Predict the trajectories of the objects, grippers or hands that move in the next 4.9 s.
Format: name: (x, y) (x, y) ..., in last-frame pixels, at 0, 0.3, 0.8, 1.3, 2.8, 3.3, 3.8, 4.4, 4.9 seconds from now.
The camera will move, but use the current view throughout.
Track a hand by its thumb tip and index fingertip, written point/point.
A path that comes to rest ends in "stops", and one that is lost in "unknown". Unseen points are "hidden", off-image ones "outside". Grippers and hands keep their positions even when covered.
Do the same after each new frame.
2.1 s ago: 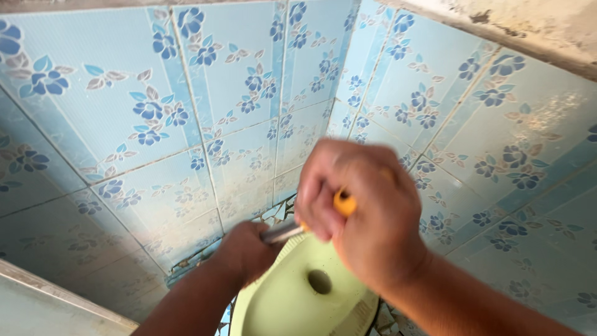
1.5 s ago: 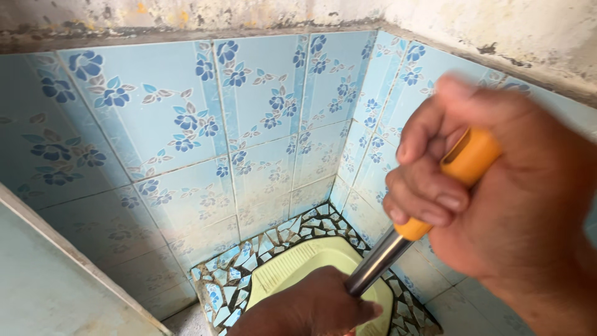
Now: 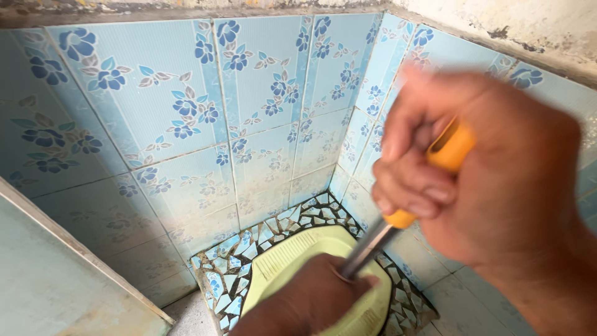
long-handled scrub brush with metal pole and orange grip: (354, 263) (318, 236) (274, 240) (293, 251) (279, 240) (325, 252) (260, 232) (290, 251) (360, 252)
left hand: (370, 278)/(353, 292) (335, 247)/(329, 254) (285, 247)/(278, 255) (298, 260)/(294, 265) (295, 249)/(287, 256) (345, 271)/(327, 284) (286, 244)/(282, 239) (294, 256)/(289, 263) (370, 273)/(354, 280)
right hand: (422, 109)/(392, 156) (423, 82)/(383, 154) (319, 180)/(312, 223) (349, 205)/(350, 242) (302, 175)/(303, 217) (437, 39)/(372, 144) (285, 171)/(280, 218) (347, 205)/(338, 241) (460, 73)/(432, 148)

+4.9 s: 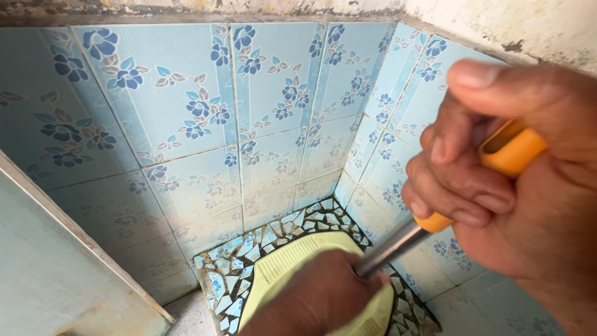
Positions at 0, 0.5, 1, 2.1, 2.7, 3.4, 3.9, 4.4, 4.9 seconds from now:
long-handled scrub brush with metal pole and orange grip: (369, 264) (269, 258) (286, 272) (279, 241) (304, 255) (311, 231) (299, 233) (308, 251) (326, 261)
left hand: (377, 285)/(360, 291) (279, 263)/(273, 265) (289, 274)/(282, 284) (299, 250)/(290, 256) (316, 267)/(307, 276) (327, 243)/(317, 250) (310, 241)/(304, 252) (316, 265)/(306, 269) (338, 282)/(323, 288)
right hand: (481, 92)/(451, 164) (335, 216)/(334, 255) (361, 233)/(350, 271) (311, 180)/(312, 222) (347, 182)/(346, 223) (395, 137)/(388, 178) (350, 132)/(346, 175) (364, 168)/(361, 209) (426, 107)/(410, 168)

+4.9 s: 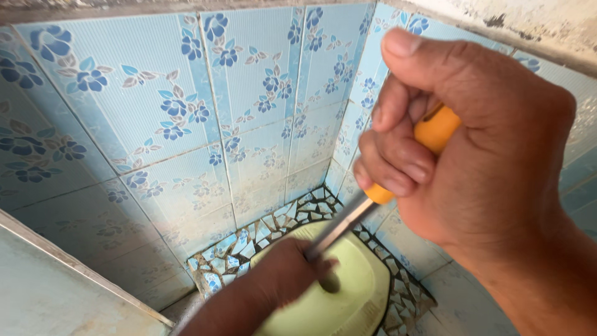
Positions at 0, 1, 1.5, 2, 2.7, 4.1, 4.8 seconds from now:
long-handled scrub brush with metal pole and orange grip: (320, 245) (297, 240) (336, 258) (284, 224) (307, 231) (312, 239) (322, 237)
left hand: (336, 266)/(321, 272) (307, 251)/(298, 255) (349, 276)/(327, 292) (297, 233)/(290, 234) (317, 245)/(308, 247) (312, 250)/(306, 253) (326, 248)/(319, 251)
right hand: (421, 63)/(405, 138) (349, 162)/(347, 205) (441, 67)/(432, 141) (332, 155)/(348, 204) (376, 153)/(370, 183) (424, 160)/(407, 196) (439, 158)/(443, 204)

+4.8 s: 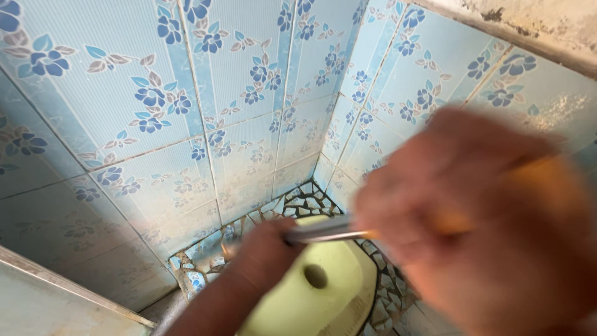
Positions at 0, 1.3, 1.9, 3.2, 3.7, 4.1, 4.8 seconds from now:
long-handled scrub brush with metal pole and orange grip: (300, 235) (333, 270) (247, 227) (265, 190) (276, 193) (301, 204) (276, 193)
left hand: (307, 244)/(300, 247) (347, 282)/(332, 289) (268, 234)/(260, 232) (306, 188)/(299, 196) (309, 194)/(300, 211) (330, 218)/(315, 228) (300, 199)/(297, 207)
right hand: (419, 156)/(422, 206) (490, 43)/(454, 128) (268, 184)/(289, 229) (282, 88)/(263, 148) (279, 126)/(290, 169) (310, 124)/(323, 167) (250, 130)/(286, 179)

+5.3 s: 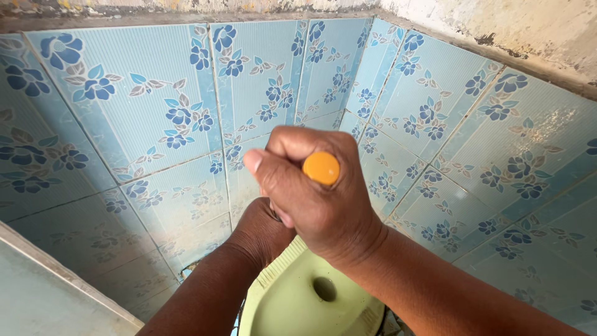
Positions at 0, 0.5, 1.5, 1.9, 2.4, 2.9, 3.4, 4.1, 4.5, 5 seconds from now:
long-handled scrub brush with metal pole and orange grip: (277, 214) (296, 233) (258, 206) (265, 209) (338, 231) (283, 213) (281, 207) (352, 243) (354, 224) (319, 215)
left hand: (315, 186)/(315, 206) (331, 239)/(327, 238) (292, 203)/(287, 225) (294, 216)/(290, 226) (356, 245)/(342, 262) (306, 218)/(306, 227) (302, 211)/(301, 226) (344, 249)/(350, 254) (354, 231)/(360, 235) (320, 221)/(329, 221)
right hand: (256, 159)/(292, 199) (280, 169)/(318, 211) (237, 136)/(271, 180) (246, 154)/(276, 191) (335, 106)/(362, 152) (279, 154)/(311, 195) (282, 135)/(308, 178) (420, 201)/(397, 198) (432, 132)/(418, 172) (364, 172)/(348, 180)

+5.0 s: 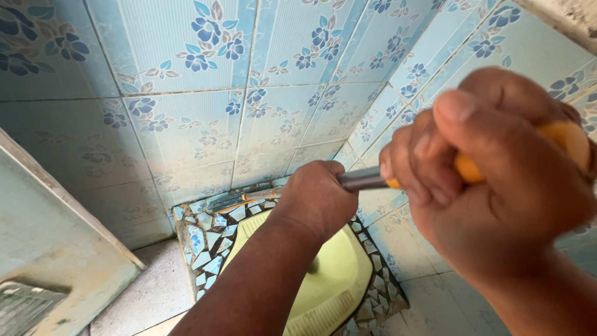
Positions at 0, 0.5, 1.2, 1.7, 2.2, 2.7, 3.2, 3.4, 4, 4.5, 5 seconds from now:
long-handled scrub brush with metal pole and orange grip: (351, 181) (346, 176) (334, 191) (339, 198) (364, 224) (317, 184) (295, 220) (335, 233) (334, 199) (308, 219) (351, 247)
left hand: (340, 190)/(348, 193) (341, 178)/(339, 185) (335, 186)/(331, 199) (339, 196)/(333, 206) (359, 226)/(354, 236) (322, 187)/(319, 192) (331, 229)/(313, 234) (348, 237)/(333, 254) (347, 197)/(337, 207) (322, 238)/(304, 230) (353, 250)/(339, 256)
right hand: (452, 137)/(426, 142) (403, 115)/(397, 157) (389, 147)/(417, 190) (400, 156)/(399, 194) (496, 165)/(451, 170) (377, 121)/(373, 180) (323, 203)/(346, 247) (399, 206)/(415, 258) (425, 142)/(395, 170) (344, 238)/(367, 267) (457, 246)/(462, 285)

